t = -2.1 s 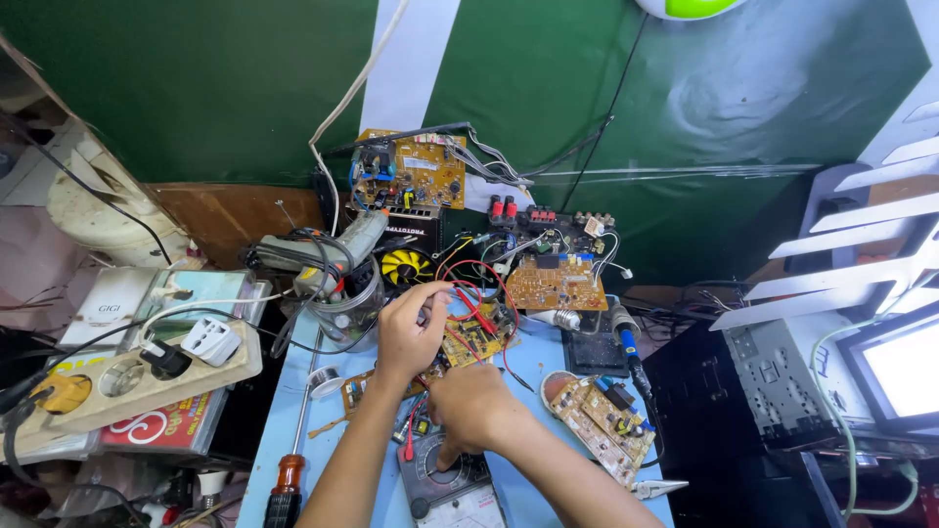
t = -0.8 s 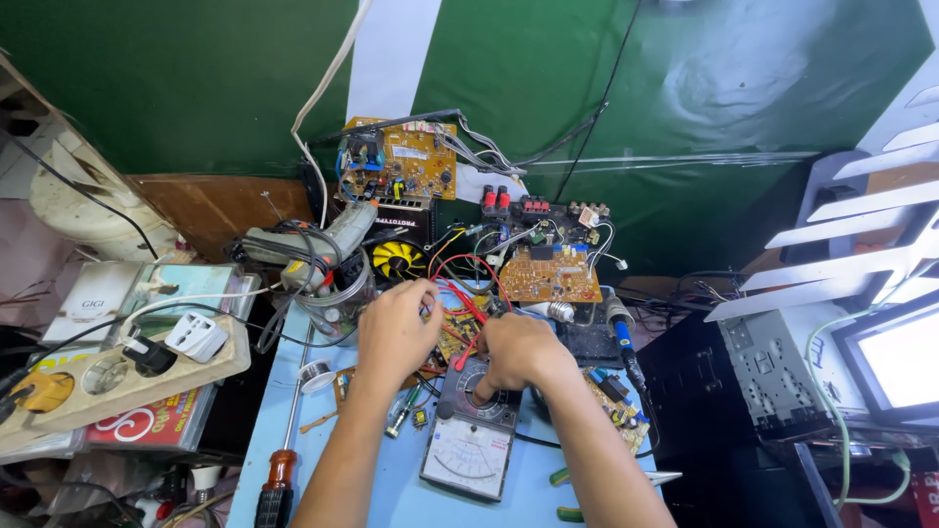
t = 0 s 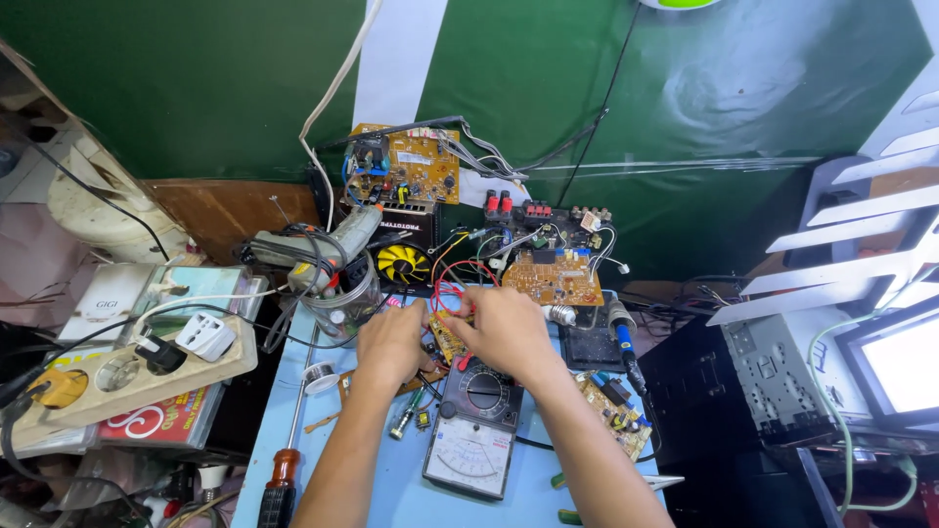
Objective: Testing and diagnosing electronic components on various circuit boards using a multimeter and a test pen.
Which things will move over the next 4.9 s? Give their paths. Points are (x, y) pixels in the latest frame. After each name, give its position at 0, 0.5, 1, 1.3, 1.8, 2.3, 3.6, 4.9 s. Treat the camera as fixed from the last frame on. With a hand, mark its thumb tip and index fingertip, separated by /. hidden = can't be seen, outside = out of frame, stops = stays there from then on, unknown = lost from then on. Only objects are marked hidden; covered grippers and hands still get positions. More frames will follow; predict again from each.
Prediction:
wide circuit board with bright green underside: (445, 334) (442, 328) (441, 326) (439, 318) (480, 295) (477, 288) (519, 227) (516, 237)
narrow power board with white ribbon cable: (384, 374) (389, 364) (396, 363) (420, 340) (431, 359) (441, 353) (446, 330) (433, 337)
left hand: (430, 369)/(419, 327) (432, 364)/(423, 322) (433, 366)/(419, 326) (431, 362)/(417, 320) (434, 363)/(431, 323) (442, 341)/(437, 309) (445, 318)/(445, 295) (424, 302)/(461, 277)
right hand: (453, 322)/(468, 321) (446, 338)/(444, 329) (440, 356)/(445, 328) (440, 352)/(446, 323) (478, 306)/(477, 287) (485, 296)/(485, 283) (574, 234)/(560, 256) (567, 239)/(552, 258)

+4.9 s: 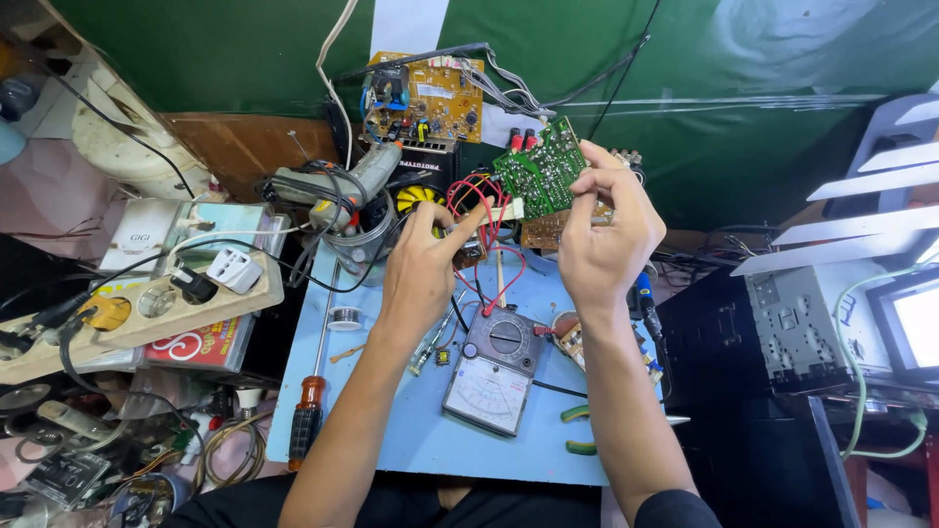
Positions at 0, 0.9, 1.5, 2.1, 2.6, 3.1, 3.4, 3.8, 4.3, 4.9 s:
wide circuit board with bright green underside: (541, 172) (529, 208) (529, 224) (527, 227) (524, 231) (527, 230) (529, 226) (538, 219) (544, 206) (546, 204)
narrow power board with white ribbon cable: (461, 255) (467, 260) (466, 256) hidden hidden hidden (421, 300) (439, 289) (445, 283) (453, 245)
left hand: (445, 239)/(482, 214) (451, 261)/(472, 227) (445, 263)/(479, 225) (483, 246)/(480, 229) (458, 262)/(485, 222) (468, 246)/(495, 226) (484, 253)/(493, 233) (498, 246)/(484, 215) (481, 233)/(476, 213) (466, 157)/(459, 149)
right hand: (594, 176)/(578, 195) (582, 195)/(569, 206) (577, 207)/(563, 200) (571, 209)/(558, 203) (575, 209)/(559, 201) (576, 206)/(562, 199) (573, 201)/(562, 199) (584, 193)/(572, 190) (590, 187)/(578, 184) (587, 186)/(575, 187)

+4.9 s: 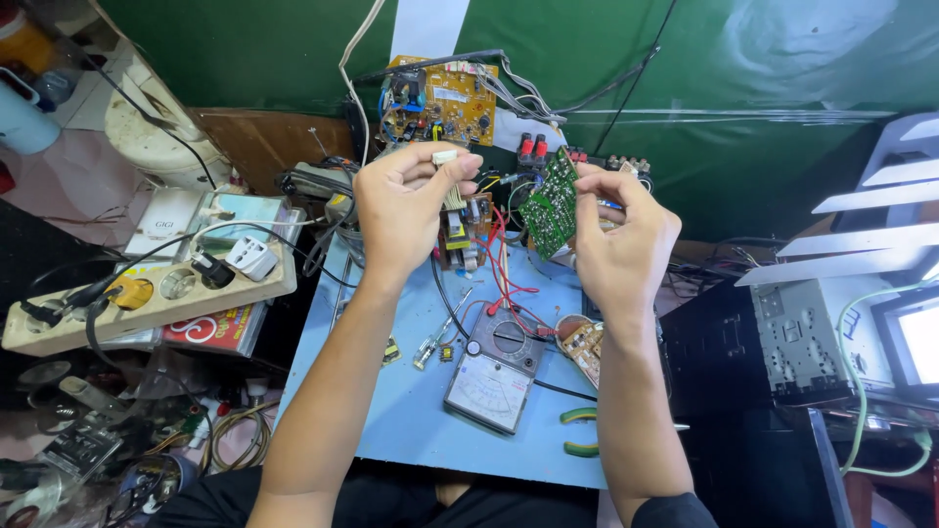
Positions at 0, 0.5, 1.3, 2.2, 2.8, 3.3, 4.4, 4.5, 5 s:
wide circuit board with bright green underside: (550, 204) (542, 198) (543, 187) (535, 176) (564, 152) (559, 175) (576, 194) (577, 194) (597, 185)
narrow power board with white ribbon cable: (459, 239) (455, 243) (457, 244) (440, 301) (447, 279) (447, 263) (471, 253) (472, 253) (462, 258)
left hand: (475, 156)/(469, 148) (474, 181)/(472, 178) (434, 159)/(441, 162) (420, 197)/(425, 216) (470, 153)/(481, 174) (507, 169)/(511, 174) (531, 192)/(529, 201) (531, 192)/(529, 201) (517, 176)/(505, 184)
right hand: (591, 188)/(578, 188) (594, 181)/(578, 178) (604, 171)/(591, 167) (585, 173)/(598, 172) (629, 166)/(633, 183) (575, 193)/(626, 133) (534, 222)/(591, 159) (535, 226)/(591, 163) (555, 202)/(593, 143)

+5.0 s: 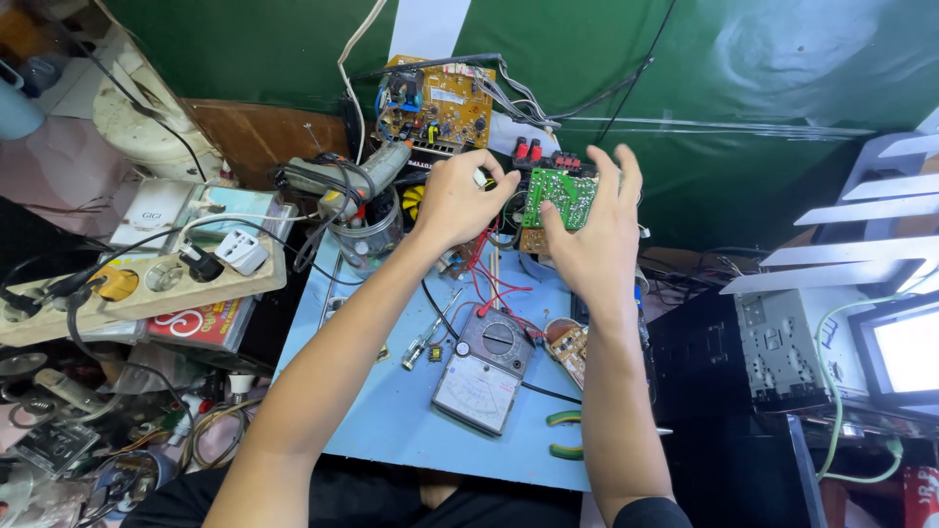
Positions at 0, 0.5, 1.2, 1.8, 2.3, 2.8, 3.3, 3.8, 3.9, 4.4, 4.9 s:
narrow power board with white ribbon cable: (456, 258) (459, 252) (509, 190) (522, 176) (519, 178) (529, 175) (530, 163) (510, 187) (503, 189) (514, 195) (521, 189)
red multimeter probe: hidden hidden hidden hidden hidden (469, 272) (489, 206) (428, 274) (445, 271) (465, 303) (459, 289)
left hand: (513, 178)/(501, 186) (475, 144)/(462, 137) (456, 206)/(461, 207) (462, 239)/(455, 203) (475, 257)/(458, 220) (478, 254)/(479, 215) (440, 190)/(444, 160) (467, 183)/(468, 144) (481, 201)/(487, 168) (489, 290)/(480, 223) (460, 322)/(478, 263)
right hand: (550, 206)/(588, 149) (468, 246)/(463, 229) (527, 195)/(528, 197) (540, 188)/(542, 177) (539, 188)/(539, 175) (542, 181)/(543, 164) (543, 178)/(544, 164) (524, 187)/(524, 181) (521, 194)/(523, 190) (531, 192)/(529, 190) (537, 187)/(537, 181)

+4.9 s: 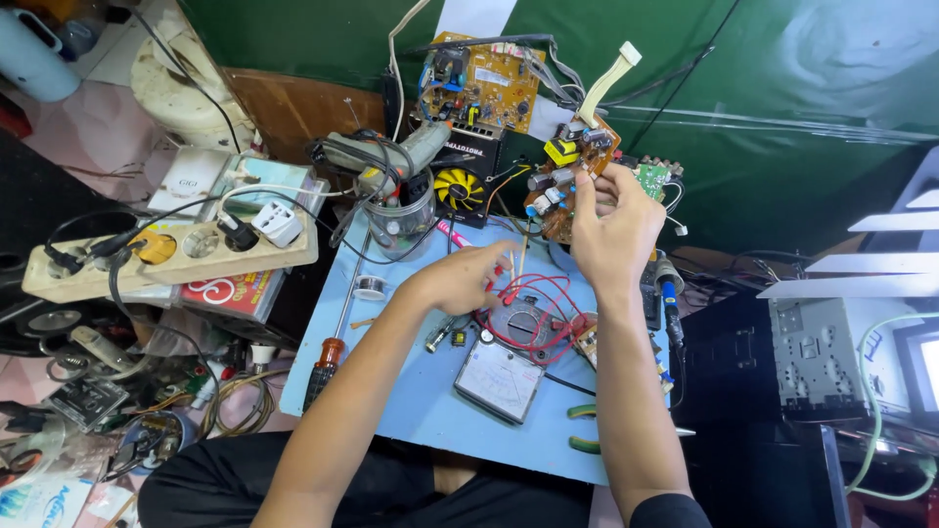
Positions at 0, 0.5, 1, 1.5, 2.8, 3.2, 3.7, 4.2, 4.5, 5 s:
narrow power board with white ribbon cable: (571, 176) (567, 177) (565, 180) (569, 178) (501, 215) (487, 221) (485, 217) (469, 217) (485, 232) (479, 217)
red multimeter probe: (496, 276) (497, 293) (489, 270) (500, 260) (472, 252) (461, 257) (459, 256) (456, 261) (461, 260) (465, 265)
black multimeter probe: (449, 242) (449, 242) (449, 242) (478, 259) hidden hidden hidden hidden hidden hidden
left hand: (494, 309)/(515, 250) (468, 316)/(500, 290) (475, 313)/(493, 296) (494, 267)/(502, 260) (518, 270)/(460, 222) (479, 262)/(466, 239) (487, 259)/(464, 234) (467, 259)/(459, 229) (477, 254)/(466, 224) (481, 271)/(454, 222)
right hand: (588, 175)/(588, 169) (580, 179)/(580, 173) (579, 180)/(579, 176) (582, 177)/(582, 169) (510, 222)/(511, 214) (507, 218)/(503, 215) (503, 218)/(504, 209) (466, 243)/(498, 181) (497, 215)/(502, 207) (502, 209)/(505, 197)

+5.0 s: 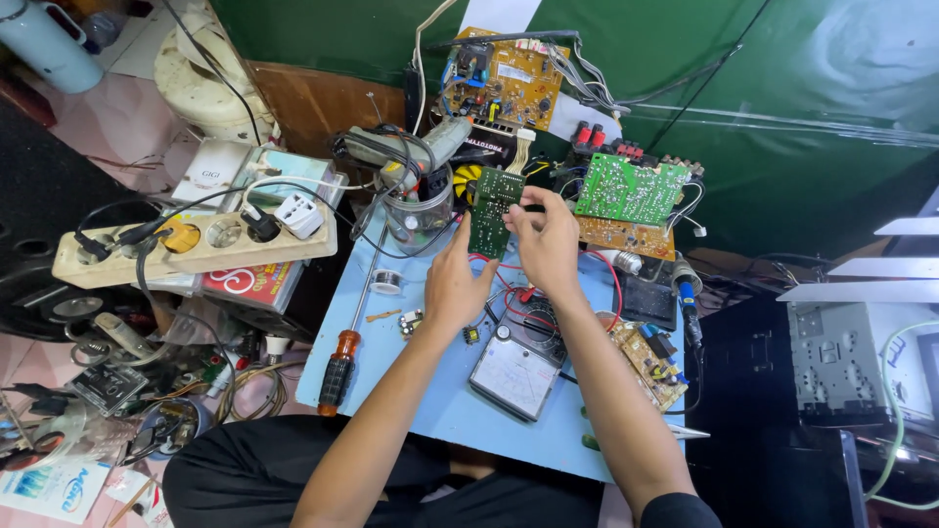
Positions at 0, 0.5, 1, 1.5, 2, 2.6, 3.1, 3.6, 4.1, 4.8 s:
narrow power board with white ribbon cable: (494, 213) (495, 208) (505, 184) stops
red multimeter probe: (478, 260) (480, 253) (495, 222) (506, 199) (512, 209) (524, 182) (541, 174) (571, 161) (569, 170) (556, 173)
black multimeter probe: hidden hidden (488, 240) hidden hidden (512, 217) (510, 205) (500, 192) (494, 187) (499, 207)
left hand: (494, 266)/(469, 217) (494, 256)/(485, 228) (500, 235)/(507, 219) (528, 201)/(522, 181) (529, 216)/(520, 186) (522, 217)/(509, 190) (512, 199)/(507, 188) (507, 185)/(502, 180) (492, 189)/(503, 180) (505, 202)/(499, 196)
right hand: (517, 205)/(520, 194) (519, 218)/(525, 185) (518, 215)/(562, 169) (537, 199)/(529, 184) (569, 192)/(554, 179) (556, 176)/(557, 165) (586, 179)/(575, 159) (583, 168)/(592, 160) (593, 160)/(585, 158) (564, 167)/(573, 154)

